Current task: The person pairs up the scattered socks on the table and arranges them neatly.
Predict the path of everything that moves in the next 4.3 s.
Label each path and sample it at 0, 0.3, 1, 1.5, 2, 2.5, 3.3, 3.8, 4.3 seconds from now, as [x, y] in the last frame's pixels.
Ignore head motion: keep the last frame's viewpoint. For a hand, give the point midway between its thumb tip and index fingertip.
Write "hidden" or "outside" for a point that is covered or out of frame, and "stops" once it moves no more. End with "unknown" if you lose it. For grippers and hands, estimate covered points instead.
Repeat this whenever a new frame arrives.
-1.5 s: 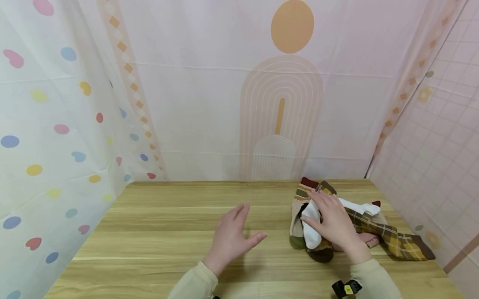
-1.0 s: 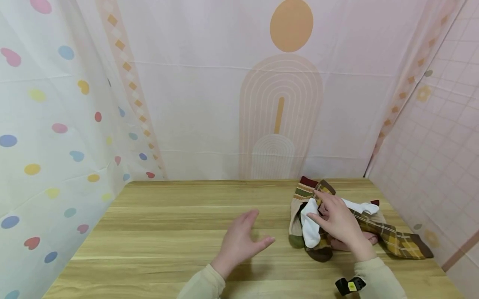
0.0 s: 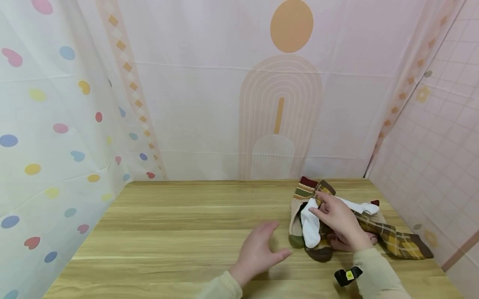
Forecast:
white ankle sock: [310, 223] [310, 223] [310, 223] [310, 223] [311, 222] [311, 224] [312, 224] [305, 218] [298, 215]
left hand: [273, 235] [281, 236] [296, 241] [301, 239] [299, 241] [295, 245] [289, 237] [275, 219] [265, 215]

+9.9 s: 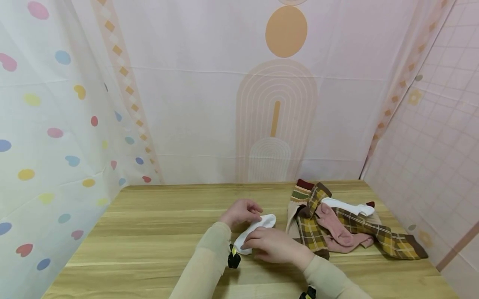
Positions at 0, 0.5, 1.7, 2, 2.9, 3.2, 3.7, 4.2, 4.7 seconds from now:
white ankle sock: [251, 230] [254, 231] [254, 228] [253, 229] [253, 230] [252, 232] [251, 224] [253, 208] [254, 205]
left hand: [250, 215] [240, 217] [227, 219] [225, 210] [230, 213] [228, 215] [224, 209] [220, 201] [220, 199]
right hand: [237, 249] [245, 252] [257, 235] [256, 226] [255, 232] [256, 235] [257, 225] [261, 209] [265, 201]

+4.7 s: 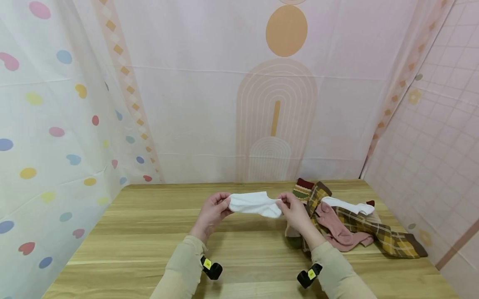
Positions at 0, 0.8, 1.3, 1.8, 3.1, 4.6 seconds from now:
white ankle sock: [254, 204] [249, 204] [249, 205] [246, 207] [246, 215] [246, 215]
left hand: [221, 198] [217, 202] [218, 206] [214, 206] [207, 209] [225, 208]
right hand: [265, 200] [258, 196] [256, 196] [253, 199] [253, 203] [270, 202]

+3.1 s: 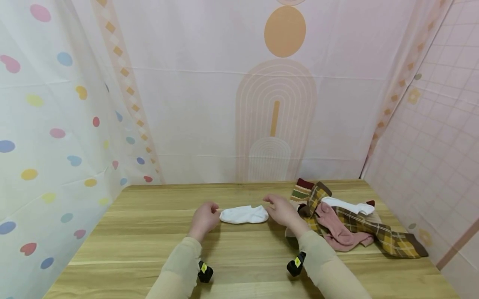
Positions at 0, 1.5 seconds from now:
left hand: [207, 210] [225, 208]
right hand: [253, 203] [269, 203]

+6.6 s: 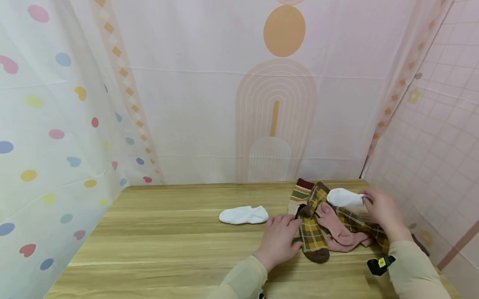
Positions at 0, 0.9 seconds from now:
white ankle sock: [346, 199] [320, 217]
right hand: [348, 196] [324, 207]

